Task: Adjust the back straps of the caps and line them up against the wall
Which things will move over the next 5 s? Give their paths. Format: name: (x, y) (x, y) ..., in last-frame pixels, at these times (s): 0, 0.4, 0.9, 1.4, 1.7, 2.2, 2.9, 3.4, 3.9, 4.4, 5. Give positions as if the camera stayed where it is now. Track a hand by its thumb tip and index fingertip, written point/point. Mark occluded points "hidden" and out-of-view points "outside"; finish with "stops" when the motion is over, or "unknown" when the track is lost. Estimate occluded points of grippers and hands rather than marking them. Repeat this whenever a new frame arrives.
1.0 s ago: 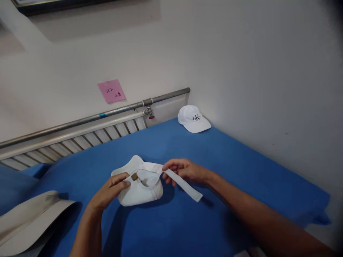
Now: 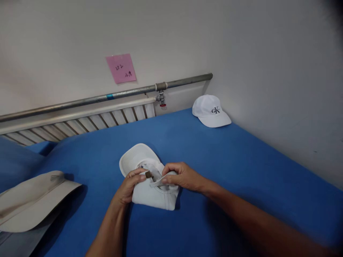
left hand: (147, 177)/(149, 174) (148, 176)/(149, 173) (150, 176)/(149, 176) (152, 176)/(151, 179) (153, 176)/(152, 180) (156, 177)/(154, 181) (157, 176)/(152, 182) (157, 175)/(155, 177) (152, 179)/(149, 176) (155, 180)/(150, 176) (157, 179)/(152, 174)
right hand: (163, 180)/(163, 178) (164, 170)/(163, 168) (164, 171)/(162, 169) (163, 172)/(162, 171) (162, 175)/(159, 172) (162, 176)/(162, 174) stops

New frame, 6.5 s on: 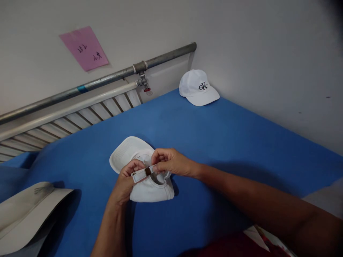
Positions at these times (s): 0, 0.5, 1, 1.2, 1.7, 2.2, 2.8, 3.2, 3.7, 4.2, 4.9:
white cap with navy polo player logo: (143, 171) (142, 171) (143, 173) (142, 173) (141, 175) (141, 175) (140, 175) (140, 176) (140, 177) (141, 175) (143, 175)
left hand: (148, 174)/(143, 169) (148, 175)/(143, 169) (146, 173)/(144, 168) (133, 168)/(139, 170) (139, 182)/(138, 174) (139, 184)/(141, 174) (143, 187)/(148, 178) (144, 182)/(147, 183) (139, 175)/(144, 168) (144, 173)/(140, 165) (147, 174)/(142, 167)
right hand: (154, 170)/(154, 165) (154, 169)/(153, 165) (151, 174)/(149, 168) (151, 173)/(151, 174) (148, 177)/(153, 180) (148, 174)/(155, 178) (150, 180)/(147, 183) (151, 182)/(150, 184) (150, 179)/(147, 179) (148, 174)/(149, 173) (153, 172)/(153, 177)

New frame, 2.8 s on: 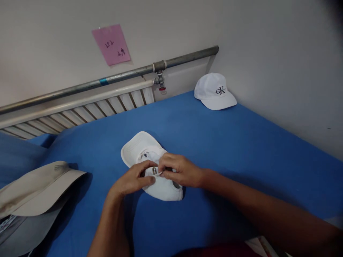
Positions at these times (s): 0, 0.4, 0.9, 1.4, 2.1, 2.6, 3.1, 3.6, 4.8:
white cap with navy polo player logo: (152, 166) (152, 167) (152, 168) (154, 166) (155, 167) (155, 166) (155, 167) (157, 166) (159, 173)
left hand: (154, 178)/(159, 171) (154, 174)/(157, 175) (151, 166)/(156, 161) (157, 165)/(153, 157) (160, 166)/(155, 159) (159, 165)/(154, 158) (159, 167)/(155, 160) (157, 169)/(158, 162) (164, 180)/(165, 182)
right hand: (162, 173)/(159, 175) (163, 175)/(162, 176) (163, 171)/(160, 171) (161, 166)/(162, 166) (165, 165)/(165, 170) (162, 166)/(161, 165) (163, 168)/(162, 160) (164, 165)/(164, 162) (170, 177)/(168, 176)

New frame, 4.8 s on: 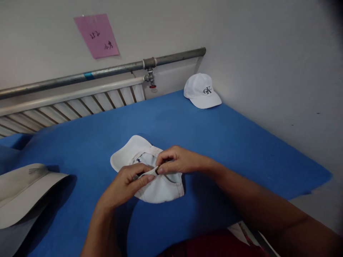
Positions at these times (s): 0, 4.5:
white cap with navy polo player logo: (148, 170) (139, 181)
left hand: (153, 176)/(155, 178) (101, 159)/(113, 156)
right hand: (160, 173)/(158, 172) (152, 164)/(151, 161)

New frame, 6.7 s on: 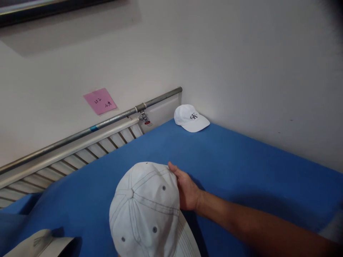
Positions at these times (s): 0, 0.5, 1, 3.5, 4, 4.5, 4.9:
white cap with navy polo player logo: (151, 213) (146, 218) (128, 219) (168, 129) stops
right hand: (166, 162)/(154, 176) (162, 173)/(155, 180) (157, 224)/(143, 210) (183, 130)/(181, 131) (184, 135)/(188, 132) (183, 149)/(182, 144) (167, 189)/(161, 192)

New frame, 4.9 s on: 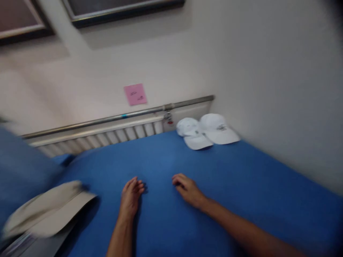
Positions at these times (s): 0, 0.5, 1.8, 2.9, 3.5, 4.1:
beige cap: (51, 210) (50, 211) (167, 191) (160, 186) (162, 186) (166, 192)
left hand: (138, 181)/(137, 178) (80, 201)/(85, 200) (139, 183)/(135, 169) (147, 195)/(145, 191) (150, 198)/(150, 197) (152, 202)/(155, 202)
right hand: (179, 188)/(174, 188) (173, 186)/(172, 190) (180, 183)/(178, 182) (174, 208)/(168, 207) (171, 191)/(167, 195) (168, 198)/(161, 197)

